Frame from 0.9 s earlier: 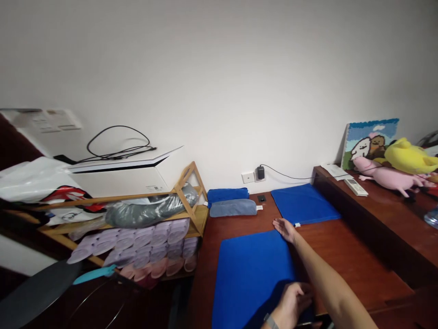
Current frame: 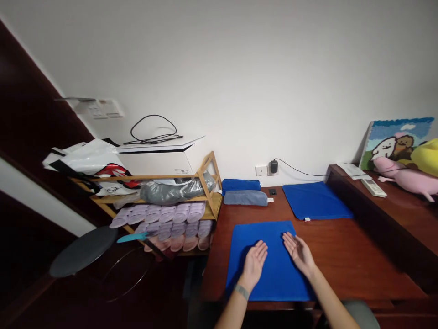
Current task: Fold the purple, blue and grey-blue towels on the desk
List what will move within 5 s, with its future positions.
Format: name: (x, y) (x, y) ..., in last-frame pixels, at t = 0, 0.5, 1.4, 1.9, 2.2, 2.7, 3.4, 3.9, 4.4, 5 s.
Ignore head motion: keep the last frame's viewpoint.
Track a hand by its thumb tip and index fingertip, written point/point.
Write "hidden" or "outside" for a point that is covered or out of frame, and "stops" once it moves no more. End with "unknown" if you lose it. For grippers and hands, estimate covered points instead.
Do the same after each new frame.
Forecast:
bright blue towel: (268, 258) (268, 258) (268, 258) (268, 258) (268, 258) (267, 259) (302, 276) (332, 223) (316, 180) (313, 198)
left hand: (257, 250)/(262, 243) (235, 240)/(236, 231) (249, 228)/(251, 223) (247, 224)/(250, 218) (233, 228)/(233, 223) (232, 302)/(239, 287) (246, 254)/(245, 252) (290, 194)/(287, 195) (295, 193)/(296, 193) (297, 215)/(300, 214)
right hand: (294, 238)/(289, 232) (298, 239)/(291, 234) (299, 239)/(291, 234) (293, 222)/(287, 218) (295, 221)/(290, 218) (306, 303)/(297, 288) (375, 278)/(364, 266) (373, 196)/(366, 195) (351, 189)/(345, 186) (347, 214)/(342, 208)

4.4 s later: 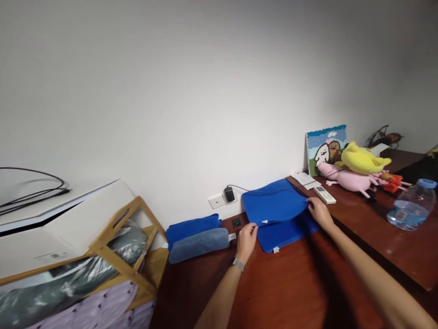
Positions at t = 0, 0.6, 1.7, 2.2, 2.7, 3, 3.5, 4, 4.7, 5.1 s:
bright blue towel: (276, 204) (280, 223) (283, 227) stops
grey-blue towel: (199, 245) (199, 245) (191, 263) outside outside outside outside outside outside outside
left hand: (256, 227)/(258, 225) (267, 252)/(270, 248) outside/(177, 316) outside/(186, 325) outside outside outside outside outside outside
right hand: (310, 204)/(305, 201) (315, 230)/(310, 224) (215, 263)/(216, 261) outside outside outside outside outside outside outside

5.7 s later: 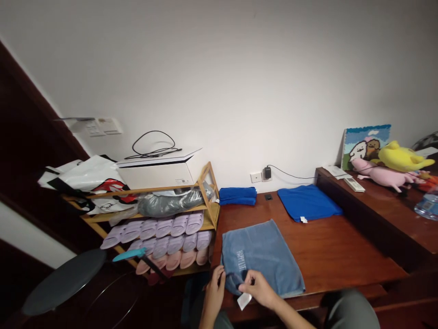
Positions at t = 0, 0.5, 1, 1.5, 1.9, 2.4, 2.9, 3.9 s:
grey-blue towel: (260, 258) (280, 261) (281, 263) (278, 261) (280, 259) stops
left hand: (224, 274)/(223, 268) (226, 272)/(227, 276) (221, 279)/(222, 279) (219, 277)/(214, 292) (222, 277)/(221, 270) (222, 273)/(223, 263) (229, 251)/(230, 243) (233, 238)/(234, 231)
right hand: (236, 288)/(246, 288) (355, 254)/(359, 259) (335, 260)/(330, 257) (331, 241)/(327, 240) (326, 226)/(322, 219) (329, 240)/(327, 232) (322, 232)/(320, 225) (316, 228)/(316, 220)

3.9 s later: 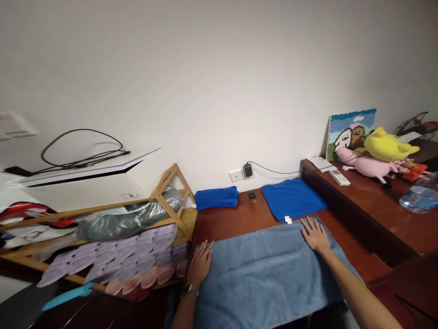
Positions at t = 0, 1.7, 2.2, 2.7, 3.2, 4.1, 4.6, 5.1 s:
left hand: (210, 252)/(213, 242) (232, 236)/(233, 232) (194, 247)/(200, 244) (205, 242)/(207, 237) (205, 257)/(202, 248) (213, 245)/(209, 238) (213, 249)/(212, 239) (207, 248)/(204, 240)
right hand: (302, 228)/(302, 219) (326, 222)/(322, 217) (311, 219)/(309, 217) (312, 218)/(310, 216) (306, 229)/(305, 221) (306, 226)/(308, 219) (300, 229)/(297, 221) (305, 226)/(307, 217)

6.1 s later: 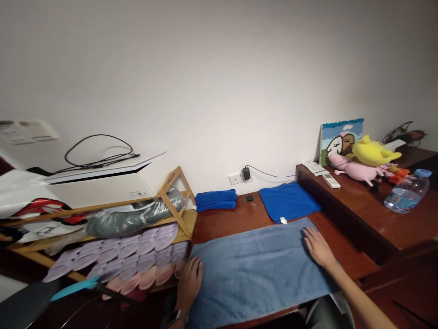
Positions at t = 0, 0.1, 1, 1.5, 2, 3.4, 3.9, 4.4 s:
left hand: (202, 264)/(204, 257) (210, 267)/(211, 257) (190, 298)/(194, 282) (195, 297)/(198, 282) (202, 264)/(205, 252) (209, 249)/(210, 240) (203, 249)/(203, 240) (200, 253)/(200, 245)
right hand: (304, 240)/(301, 231) (292, 247)/(288, 236) (308, 262)/(303, 249) (300, 262)/(295, 249) (292, 244)/(289, 234) (297, 228)/(298, 220) (301, 225)/(303, 218) (307, 228)/(308, 221)

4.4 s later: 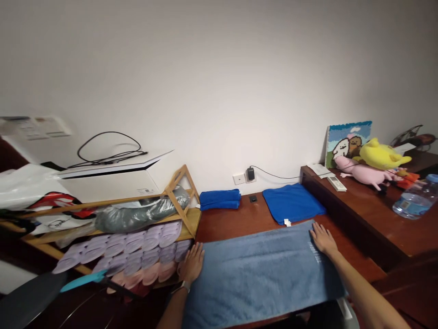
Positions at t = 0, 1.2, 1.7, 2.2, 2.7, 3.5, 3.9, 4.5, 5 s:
left hand: (203, 252)/(204, 244) (214, 251)/(214, 241) (244, 246)/(245, 237) (209, 252)/(209, 245) (206, 254)/(205, 244) (204, 252)/(201, 246) (205, 250)/(203, 244) (354, 303)/(356, 293) (339, 290)/(342, 284)
right hand: (311, 231)/(312, 224) (294, 235)/(294, 226) (272, 240)/(269, 230) (308, 233)/(308, 224) (311, 232)/(311, 223) (312, 230)/(316, 223) (313, 227)/(315, 221) (315, 221)/(315, 223) (310, 217)/(310, 220)

